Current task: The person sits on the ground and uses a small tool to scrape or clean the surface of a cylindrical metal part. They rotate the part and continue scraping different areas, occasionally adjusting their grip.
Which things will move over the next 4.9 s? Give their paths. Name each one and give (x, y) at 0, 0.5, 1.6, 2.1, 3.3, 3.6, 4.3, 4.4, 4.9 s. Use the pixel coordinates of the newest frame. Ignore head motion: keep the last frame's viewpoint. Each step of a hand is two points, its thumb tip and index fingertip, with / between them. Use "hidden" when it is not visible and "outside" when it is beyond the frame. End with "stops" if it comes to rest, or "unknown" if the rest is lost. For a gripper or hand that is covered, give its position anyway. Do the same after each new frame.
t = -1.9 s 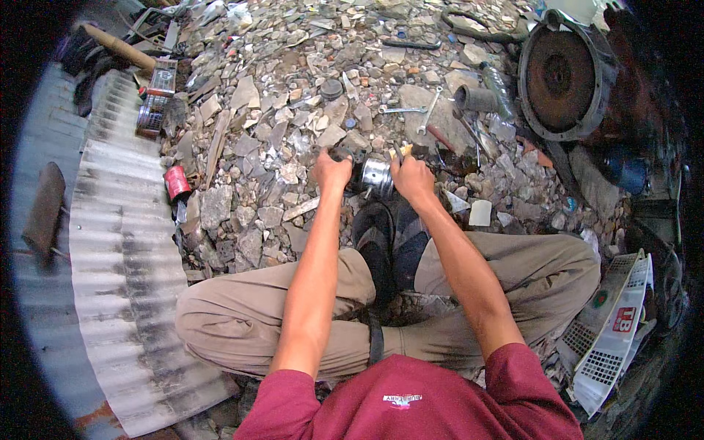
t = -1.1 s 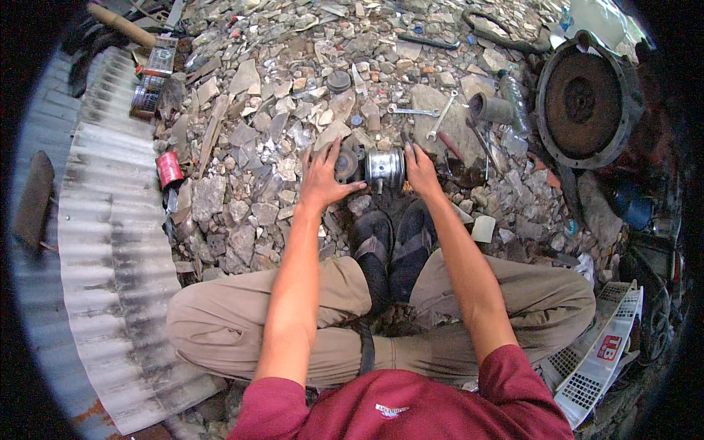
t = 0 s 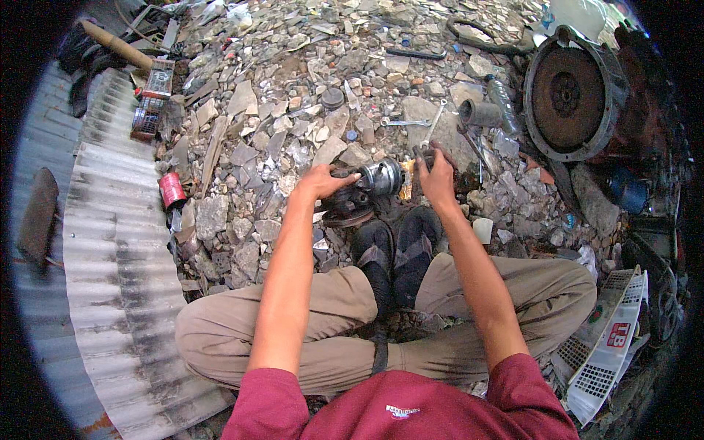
flat gray metal file: (422, 155) (396, 167) (396, 159) (407, 168) (404, 166) (404, 170) (406, 171) (407, 171) (412, 162)
left hand: (359, 180)/(341, 173) (371, 181)/(344, 170) (375, 176)/(355, 166) (375, 177)/(356, 169) (367, 173)/(348, 166) (366, 174)/(350, 168) (372, 175)/(355, 167) (370, 175)/(357, 166) (380, 174)/(365, 163)
right hand: (422, 159)/(428, 150) (407, 198)/(401, 166) (406, 180)/(397, 153) (412, 197)/(408, 168) (405, 191)/(405, 165) (407, 194)/(406, 166) (407, 198)/(408, 169) (409, 200)/(409, 170) (410, 181)/(411, 155)

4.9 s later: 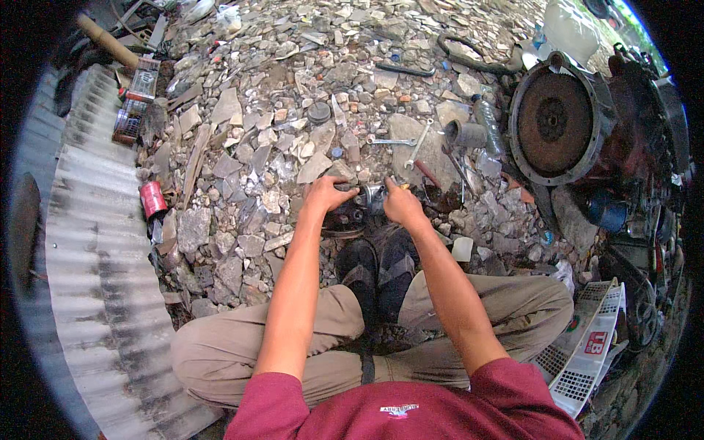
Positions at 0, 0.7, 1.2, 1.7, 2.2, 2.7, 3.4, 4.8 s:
flat gray metal file: (391, 180) (391, 177) (385, 181) (389, 188) (409, 205) (422, 189) (392, 189) (385, 189)
left hand: (359, 193)/(344, 181) (357, 192)/(341, 181) (350, 193)/(333, 183) (352, 195)/(335, 183) (351, 192)/(335, 182) (352, 198)/(333, 185) stops
right hand: (388, 199)/(389, 173) (392, 204)/(391, 175) (386, 202)/(384, 180) (390, 219)/(390, 193) (421, 218)/(412, 203) (421, 198)/(426, 196) (392, 202)/(392, 186) (386, 222)/(385, 188)

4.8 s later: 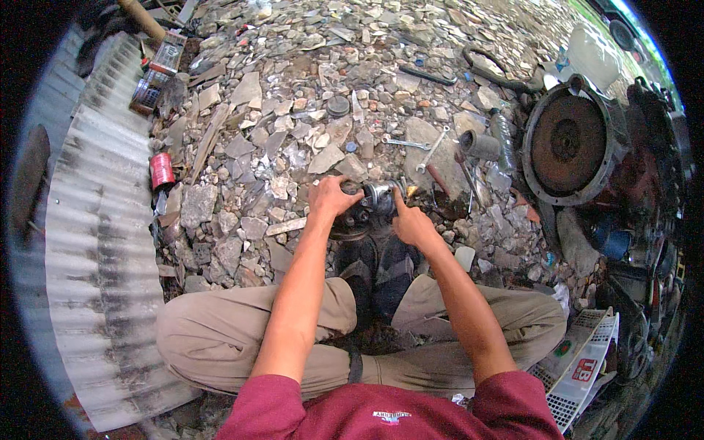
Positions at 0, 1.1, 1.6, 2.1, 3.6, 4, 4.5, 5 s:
flat gray metal file: (400, 189) (407, 183) (402, 191) (405, 183) (402, 188) (421, 210) (426, 187) (400, 183)
right hand: (397, 222)/(400, 188) (402, 209)/(404, 175) (397, 229)/(403, 187) (400, 206)/(402, 175) (396, 218)/(400, 183) (426, 226)/(420, 209) (428, 194)/(440, 192) (400, 189)/(409, 184)

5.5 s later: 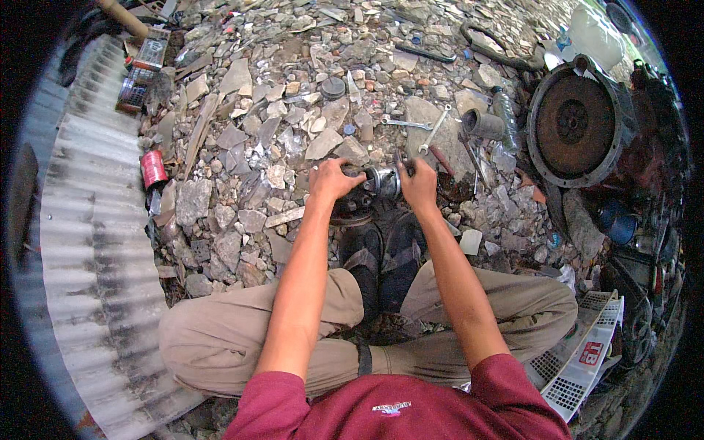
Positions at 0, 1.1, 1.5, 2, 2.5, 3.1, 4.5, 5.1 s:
flat gray metal file: (400, 165) (400, 163) (402, 167) (405, 169) (400, 161) (403, 170) (404, 151) (403, 169)
right hand: (401, 166)/(410, 165) (402, 167)/(408, 167) (400, 169)/(407, 171) (403, 171)/(409, 170) (401, 165)/(408, 166) (403, 171)/(408, 174) (407, 147)/(413, 153) (401, 172)/(405, 164)

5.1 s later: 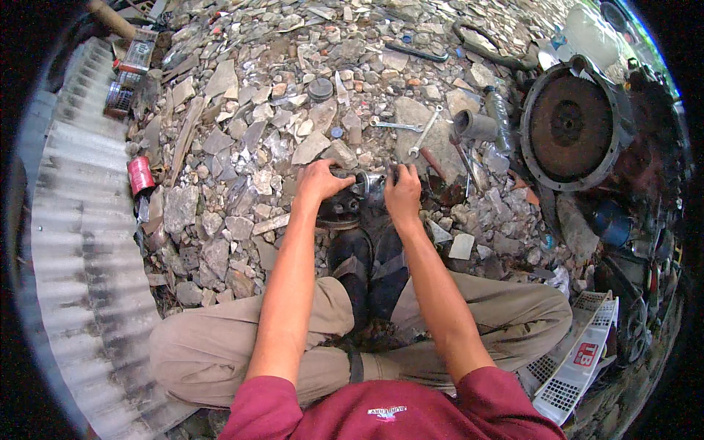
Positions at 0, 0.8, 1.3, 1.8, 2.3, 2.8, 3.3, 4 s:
right hand: (390, 176)/(395, 168) (388, 184)/(392, 167) (381, 225)/(393, 178) (384, 217)/(391, 168) (380, 218)/(392, 171) (368, 232)/(393, 178) (366, 217)/(392, 167) (366, 218)/(392, 171)

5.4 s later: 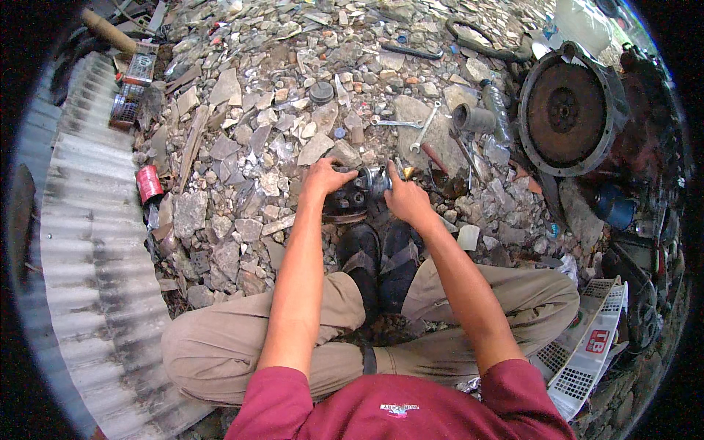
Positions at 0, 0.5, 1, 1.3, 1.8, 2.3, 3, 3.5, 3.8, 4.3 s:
flat gray metal file: (396, 167) (394, 169) (395, 174) (393, 174) (401, 168) (396, 167) (462, 156) stops
red-handled tool: (433, 157) (433, 157) (433, 157) (433, 157) (433, 157) (433, 157) (429, 153) (406, 162) (387, 175) (385, 178)
right hand: (388, 196)/(395, 160) (389, 202)/(395, 166) (391, 219)/(393, 175) (390, 220)/(394, 173) (393, 211)/(397, 167) (395, 199)/(394, 166) (432, 166)/(437, 151) (405, 164)/(411, 159) (387, 174)/(396, 175) (384, 174)/(391, 171)

